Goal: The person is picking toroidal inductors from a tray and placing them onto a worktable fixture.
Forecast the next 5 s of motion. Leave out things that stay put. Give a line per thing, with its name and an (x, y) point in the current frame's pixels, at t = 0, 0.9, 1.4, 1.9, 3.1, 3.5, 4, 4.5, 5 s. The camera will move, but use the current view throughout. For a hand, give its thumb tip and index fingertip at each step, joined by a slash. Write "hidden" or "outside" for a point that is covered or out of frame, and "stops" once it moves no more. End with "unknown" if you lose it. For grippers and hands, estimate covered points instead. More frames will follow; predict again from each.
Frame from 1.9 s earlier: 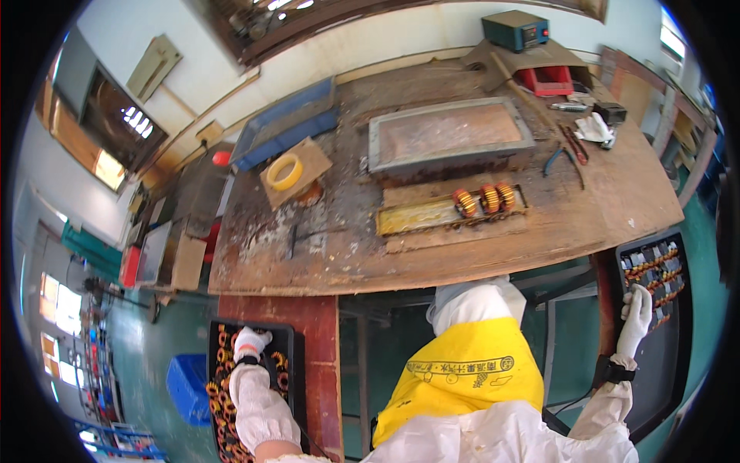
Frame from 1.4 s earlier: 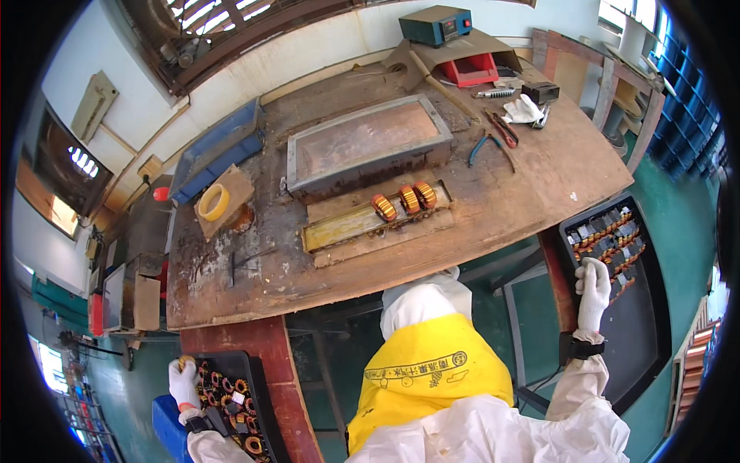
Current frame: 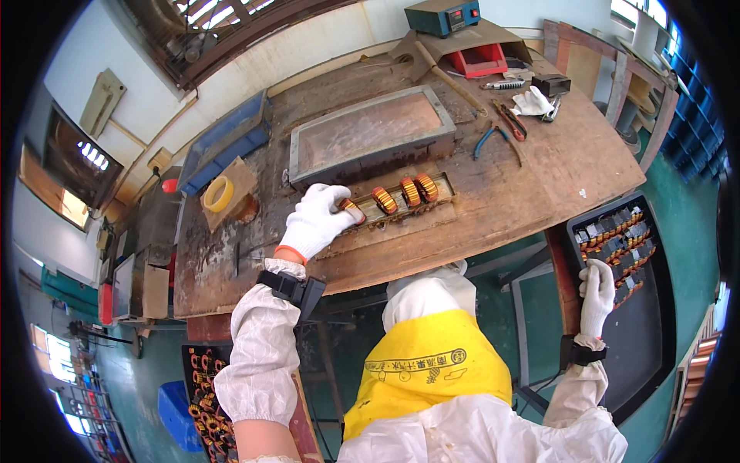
copper-wound toroidal inductor: (351, 211) (375, 203) stops
copper-wound toroidal inductor: hidden hidden hidden (226, 392) (308, 230) (345, 217) (354, 213) (361, 209) (361, 209)
left hand: (352, 215)/(345, 197) (265, 260)/(257, 245) (221, 376)/(215, 381) (235, 388)/(225, 388) (302, 237)/(305, 217) (328, 219)/(342, 202) (358, 222)/(352, 198) (233, 277)/(217, 260) (230, 386)/(219, 390)

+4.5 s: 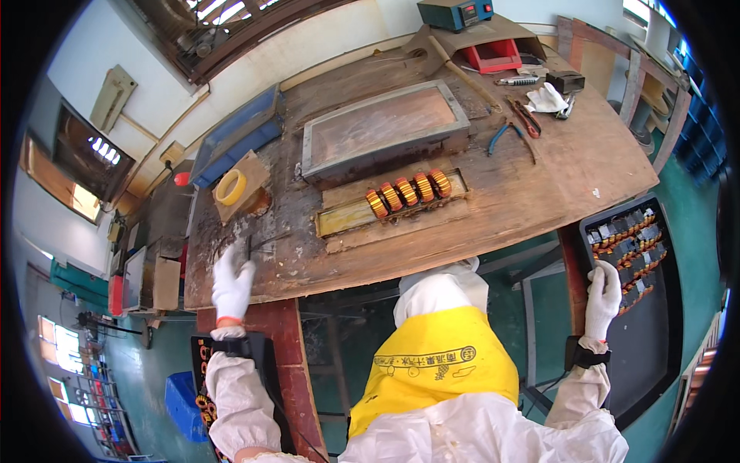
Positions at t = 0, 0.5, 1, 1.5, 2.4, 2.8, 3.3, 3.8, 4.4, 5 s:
copper-wound toroidal inductor: hidden hidden hidden hidden (250, 364) (243, 362) (235, 344) (217, 351) (219, 351) (261, 268)
left hand: (246, 268)/(230, 250) (239, 376)/(228, 379) (239, 376)/(232, 370) (265, 380)/(258, 368) (262, 373)/(250, 355) (252, 366)/(243, 357) (243, 349)/(237, 345) (224, 353)/(225, 351) (226, 351)/(227, 352) (270, 271)/(260, 260)

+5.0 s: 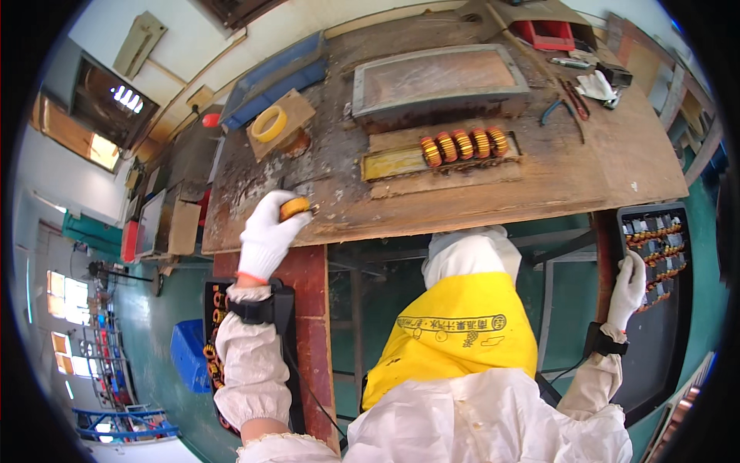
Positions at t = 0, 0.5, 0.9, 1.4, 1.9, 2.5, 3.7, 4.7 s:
copper-wound toroidal inductor: (296, 210) (401, 156) stops
left hand: (305, 213)/(293, 202) (386, 157)/(399, 145) (390, 160)/(403, 133) (328, 276)/(322, 264) (340, 273)/(327, 249) (343, 274)/(331, 253) stops
right hand: (628, 260)/(628, 251) (626, 261)/(626, 253) (626, 264)/(627, 257) (621, 251)/(622, 247) (562, 191)/(561, 180) (480, 155)/(459, 130) (490, 140)/(510, 127) (493, 145)/(505, 122)

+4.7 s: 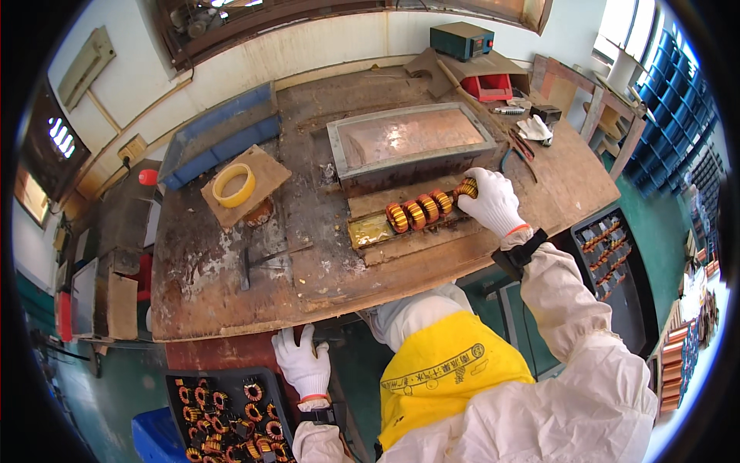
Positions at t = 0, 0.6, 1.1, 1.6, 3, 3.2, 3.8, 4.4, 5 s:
copper-wound toroidal inductor: (465, 190) (461, 119) (452, 123) (452, 125) (529, 182) (534, 187) (547, 173) (510, 176) (458, 195)
copper-wound toroidal inductor: (472, 184) (470, 113) hidden hidden (536, 188) (540, 195) hidden hidden (538, 188)
right hand: (465, 196)/(472, 174) (459, 119)/(469, 103) (449, 124)/(459, 108) (448, 126)/(460, 112) (533, 169)/(528, 178) (539, 175)/(533, 182) (554, 176)/(542, 160) (517, 174)/(504, 169) (462, 198)/(456, 182)

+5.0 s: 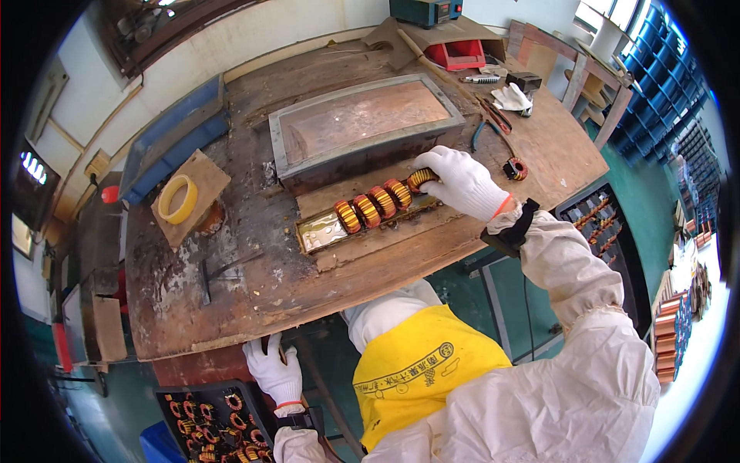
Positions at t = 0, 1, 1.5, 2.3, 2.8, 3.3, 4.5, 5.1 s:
copper-wound toroidal inductor: (422, 182) (422, 99) (419, 106) (423, 100) (448, 94) (457, 109) (441, 159) (436, 188)
right hand: (427, 184)/(420, 166) (430, 96)/(424, 82) (427, 104)/(422, 90) (432, 97)/(426, 85) (457, 91)/(450, 81) (477, 110)/(449, 114) (453, 173)/(423, 152) (433, 225)/(426, 171)

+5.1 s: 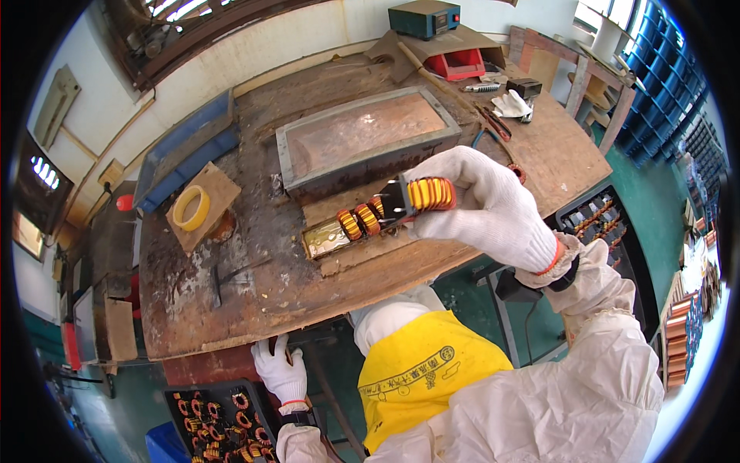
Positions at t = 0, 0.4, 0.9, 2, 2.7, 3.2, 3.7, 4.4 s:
copper-wound toroidal inductor: (423, 196) (433, 221) (412, 286) (305, 227) (309, 234) (297, 227) (289, 155) (310, 147)
left hand: (294, 354)/(282, 337) (297, 352)/(284, 335) (369, 338)/(363, 320) (307, 229)/(295, 214) (312, 239)/(300, 221) (300, 232)/(288, 215) (291, 157)/(278, 140) (314, 150)/(298, 134)
right hand: (420, 229)/(415, 180) (440, 225)/(424, 212) (419, 293)/(402, 284) (553, 278)/(550, 270) (549, 280)/(548, 274) stops

